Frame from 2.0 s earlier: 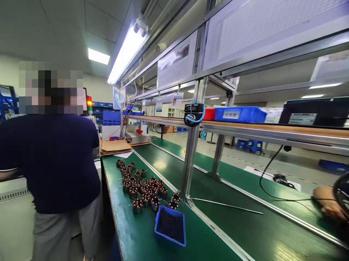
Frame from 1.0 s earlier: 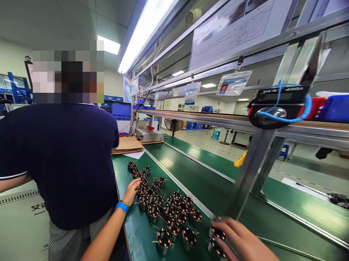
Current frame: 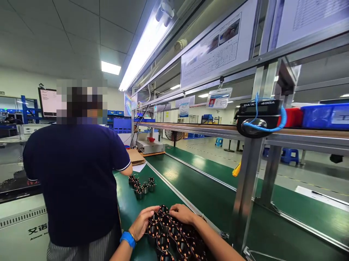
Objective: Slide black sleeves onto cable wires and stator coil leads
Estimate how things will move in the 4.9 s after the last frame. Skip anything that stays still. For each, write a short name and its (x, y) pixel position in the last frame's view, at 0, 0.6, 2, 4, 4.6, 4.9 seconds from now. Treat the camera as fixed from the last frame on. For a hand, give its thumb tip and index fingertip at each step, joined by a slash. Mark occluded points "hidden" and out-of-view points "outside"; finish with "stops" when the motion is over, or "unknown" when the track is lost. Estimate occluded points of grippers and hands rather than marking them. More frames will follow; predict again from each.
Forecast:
large bunch of stator coils: (172, 236) outside hidden outside stops
small bunch of stator coils: (141, 186) (141, 186) (146, 194) (180, 238) stops
left hand: (154, 212)/(160, 207) outside/(190, 258) (147, 188)/(145, 184) outside unknown
right hand: (167, 214)/(169, 213) outside (150, 193)/(151, 189) unknown

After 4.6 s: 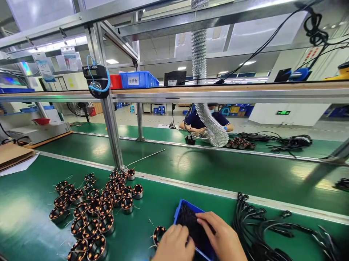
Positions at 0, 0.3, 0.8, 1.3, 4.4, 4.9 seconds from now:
small blue bin of black sleeves: (192, 226) (199, 215) (197, 206) (194, 199) stops
copper-wound stator coil: (159, 236) (159, 236) (159, 236) (161, 241) (163, 200) (163, 200)
left hand: (185, 235)/(187, 232) (206, 244)/(186, 194) (201, 243)/(213, 240) (174, 248)/(177, 220) outside/(175, 259) outside/(174, 259)
right hand: (200, 219)/(195, 219) (219, 225)/(215, 220) (238, 224)/(233, 216) (223, 230)/(219, 222) (190, 244)/(186, 252) unknown

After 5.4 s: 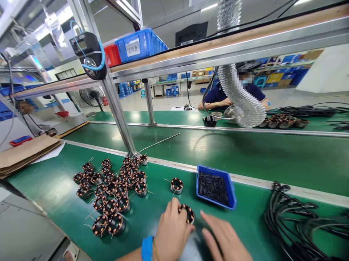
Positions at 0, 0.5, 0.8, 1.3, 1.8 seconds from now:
copper-wound stator coil: (185, 215) (183, 198) stops
copper-wound stator coil: (141, 178) (140, 177) (150, 200) (184, 229) (184, 230)
copper-wound stator coil: (141, 188) (141, 190) (152, 219) (195, 257) (196, 245)
left hand: (191, 232)/(188, 217) (134, 183)/(139, 181) (150, 205)/(151, 204) (190, 244)/(187, 236) (187, 245)/(187, 238)
right hand: (202, 230)/(195, 212) (209, 184)/(208, 188) (210, 181)/(206, 181) (210, 199)/(208, 202) (198, 224)/(195, 223)

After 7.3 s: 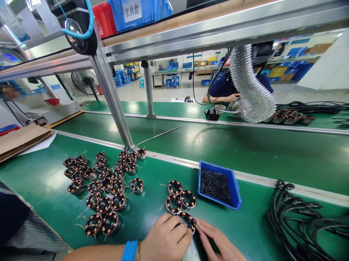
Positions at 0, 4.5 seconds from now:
left hand: (192, 238)/(190, 234) (151, 182)/(152, 170)

